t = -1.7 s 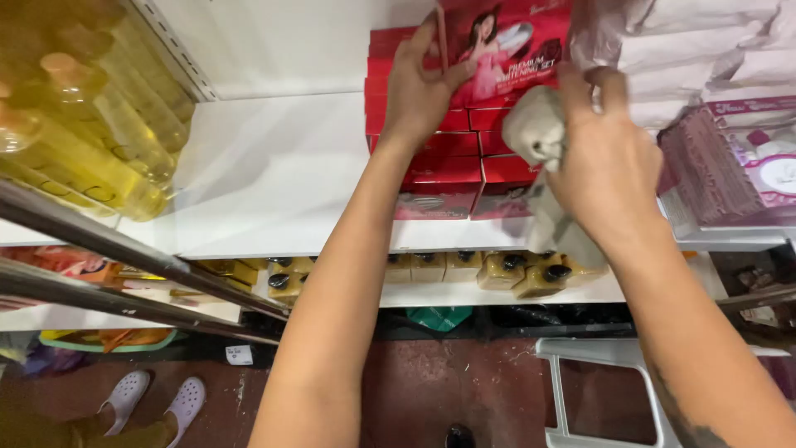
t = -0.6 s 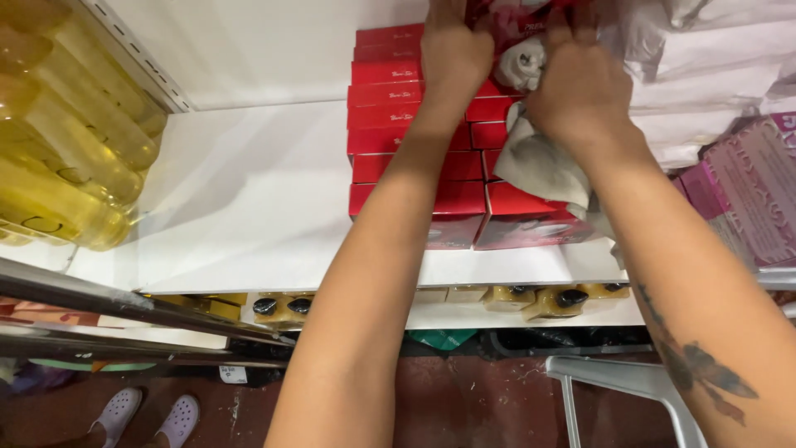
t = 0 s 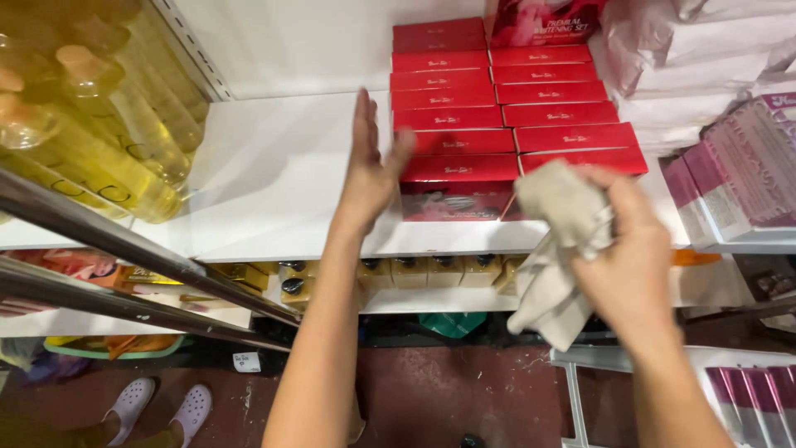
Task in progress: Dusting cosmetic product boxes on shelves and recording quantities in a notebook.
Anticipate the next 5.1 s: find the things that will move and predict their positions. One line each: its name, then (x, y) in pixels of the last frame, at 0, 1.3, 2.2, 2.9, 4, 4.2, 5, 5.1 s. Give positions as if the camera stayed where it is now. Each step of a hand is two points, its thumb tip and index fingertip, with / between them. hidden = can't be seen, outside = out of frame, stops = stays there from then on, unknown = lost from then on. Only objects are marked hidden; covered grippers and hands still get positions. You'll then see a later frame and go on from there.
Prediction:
beige dusting cloth: (560, 243) (543, 211) (601, 134) (508, 189) (466, 212) (466, 213) (498, 264) (549, 263)
bunch of three red boxes: (454, 164) (468, 87) (629, 17) (606, 26) stops
bunch of three red boxes: (442, 82) (442, 82) (442, 82) (442, 82) (454, 109) (446, 110) (453, 175) (509, 151)
left hand: (415, 135)/(358, 91) (469, 135)/(381, 51) (618, 36)/outside (449, 121)/(369, 85) (460, 153)/(392, 82) (446, 156)/(389, 89) (449, 239)/(389, 144) (497, 220)/(425, 114)
right hand: (563, 225)/(583, 172) (563, 219)/(593, 117) (632, 132)/(659, 23) (503, 202)/(530, 111) (469, 210)/(497, 137) (463, 208)/(506, 135) (491, 271)/(533, 153) (553, 253)/(599, 148)

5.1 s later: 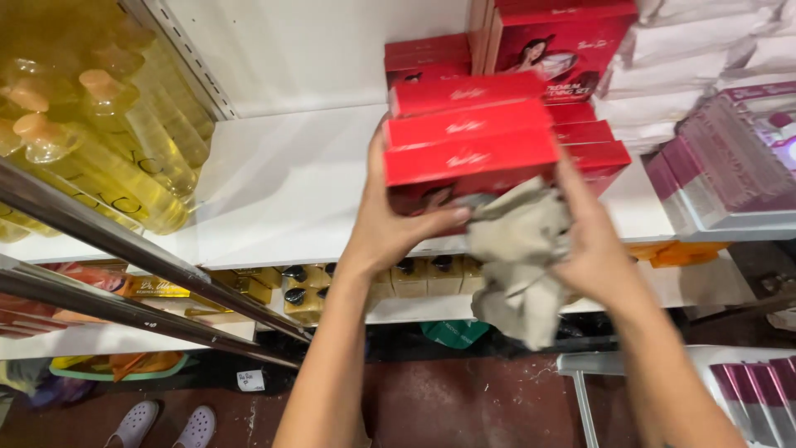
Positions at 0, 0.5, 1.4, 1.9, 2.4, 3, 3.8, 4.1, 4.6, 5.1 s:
beige dusting cloth: (519, 255) (663, 182) (640, 218) (624, 182) (637, 181) (491, 227) (329, 182) stops
bunch of three red boxes: (470, 147) (581, 93) (605, 86) (596, 88) (603, 85) (601, 117) stops
pair of red boxes: (428, 60) (428, 60) (428, 60) (428, 60) (428, 60) (428, 60) (428, 60) (458, 76) (459, 76) (455, 83)
left hand: (460, 212)/(394, 116) (577, 146)/(494, 48) (597, 145)/(487, 55) (532, 114)/(491, 58) (530, 127)/(485, 79) (433, 163)/(412, 125) (409, 123)/(384, 73) (451, 112)/(408, 70) (464, 108)/(414, 69) (460, 109)/(420, 83)
right hand: (518, 244)/(553, 143) (646, 168)/(705, 97) (615, 210)/(671, 134) (599, 181)/(608, 151) (622, 178)/(639, 140) (465, 222)/(494, 166) (437, 128)/(468, 74) (453, 131)/(477, 84) (456, 133)/(475, 85) (461, 131)/(502, 86)

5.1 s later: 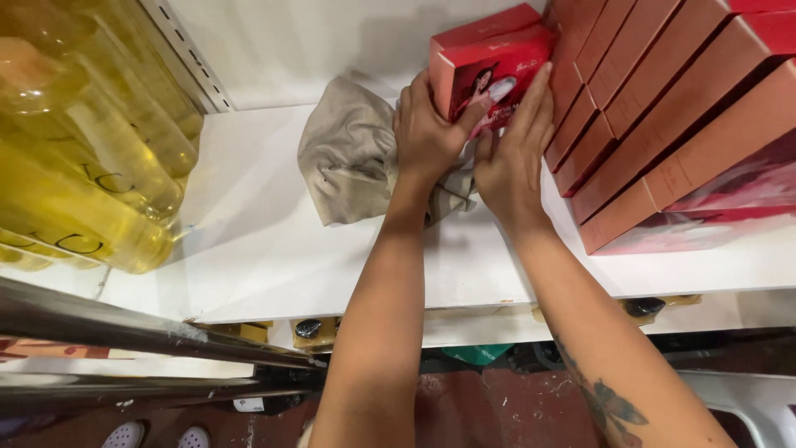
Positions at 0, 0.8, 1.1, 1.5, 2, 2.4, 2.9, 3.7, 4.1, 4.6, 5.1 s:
pair of red boxes: (490, 70) (376, 131) (403, 194) outside outside outside outside stops
left hand: (487, 103)/(435, 68) (360, 152)/(331, 129) (352, 184)/(320, 124) outside outside outside outside outside/(703, 339) outside outside outside
right hand: (488, 131)/(550, 74) (406, 208)/(460, 117) (441, 301)/(528, 183) outside outside outside outside outside outside outside outside

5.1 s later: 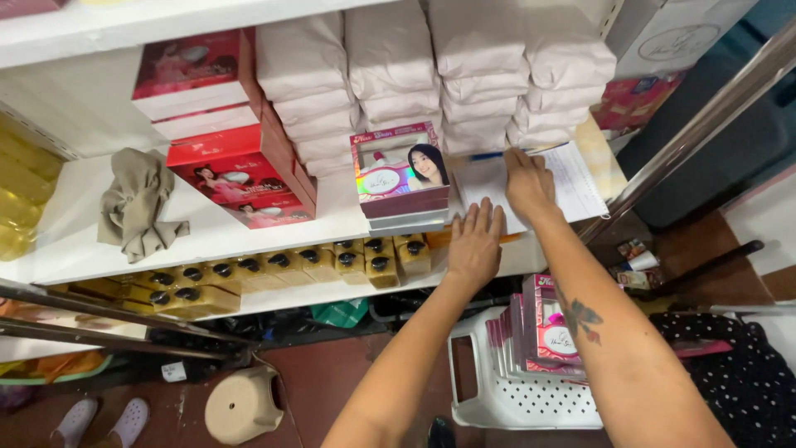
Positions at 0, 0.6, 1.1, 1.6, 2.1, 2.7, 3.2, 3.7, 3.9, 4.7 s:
spiral notebook: (535, 189) (535, 189) (535, 189) (541, 199) (580, 201) (517, 279) (399, 331) (266, 360) (243, 363) (220, 303)
blue pen: (488, 156) (495, 164) (575, 146) (613, 208) (675, 219) (630, 273) (432, 350) (262, 368) (235, 369) (222, 293)
left hand: (493, 248)/(496, 206) (487, 233)/(490, 208) (487, 232)/(489, 209) (503, 243)/(502, 215) (490, 245)/(476, 207) (431, 235)/(436, 198) (338, 291)/(346, 276) (215, 328)/(228, 313) (193, 332)/(206, 315) (165, 285)/(176, 281)
right hand: (515, 174)/(509, 153) (517, 171)/(506, 157) (585, 173)/(591, 162) (575, 200)/(578, 209) (623, 213)/(620, 220) (582, 259)/(574, 263) (436, 333)/(431, 328) (291, 359)/(290, 360) (266, 360)/(266, 359) (239, 299)/(251, 289)

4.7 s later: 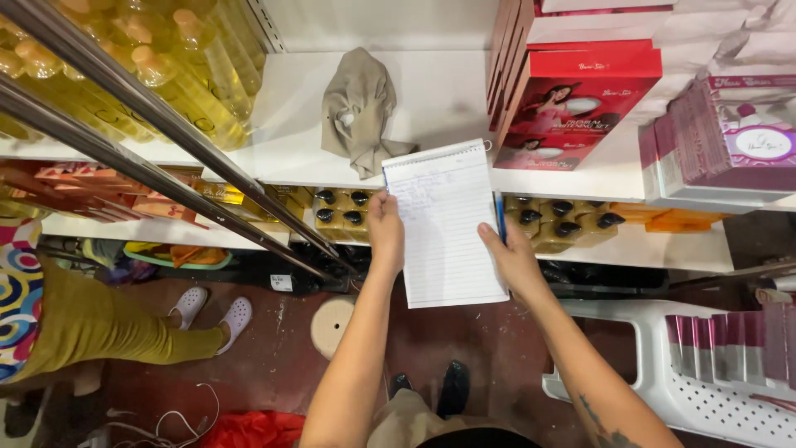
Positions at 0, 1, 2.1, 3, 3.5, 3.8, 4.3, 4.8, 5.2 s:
spiral notebook: (446, 227) (440, 178) stops
blue pen: (501, 218) (469, 162) (462, 140) (440, 141) stops
left hand: (391, 198)/(397, 196) (391, 160)/(391, 137) (404, 175)/(408, 144) (400, 181)/(403, 139) (403, 183)/(401, 135) stops
right hand: (481, 227)/(480, 219) (464, 175)/(487, 169) (428, 118)/(420, 144) (402, 140)/(415, 161) (403, 144)/(416, 163) (405, 144)/(416, 165) (402, 148)/(412, 163) (405, 144)/(416, 164) (408, 145)/(420, 164)

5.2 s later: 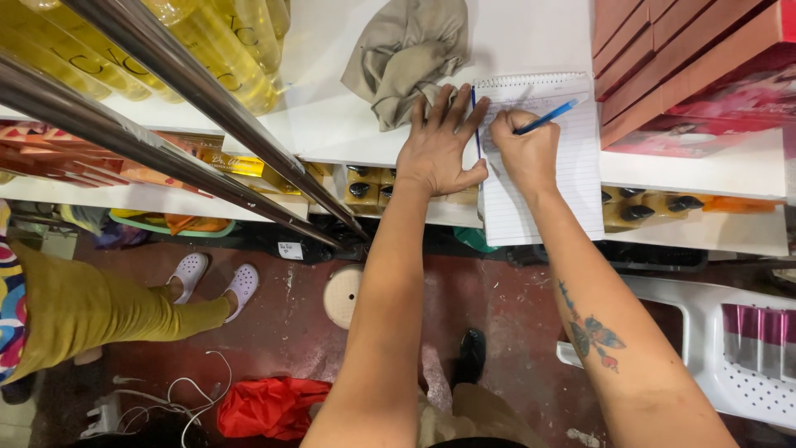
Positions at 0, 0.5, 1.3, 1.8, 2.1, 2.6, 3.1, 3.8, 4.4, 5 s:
blue pen: (547, 117) (544, 116) (545, 114) (555, 114) (549, 117) (550, 115) (549, 111) (548, 129) (577, 139) (573, 120)
right hand: (499, 115)/(513, 142) (497, 119)/(505, 138) (500, 118)/(510, 135) (503, 118)/(511, 142) (501, 119)/(514, 141) (503, 120)/(516, 141) (503, 121)/(513, 138) (501, 120)/(516, 142) (522, 96)/(511, 114) (512, 112)/(526, 145)

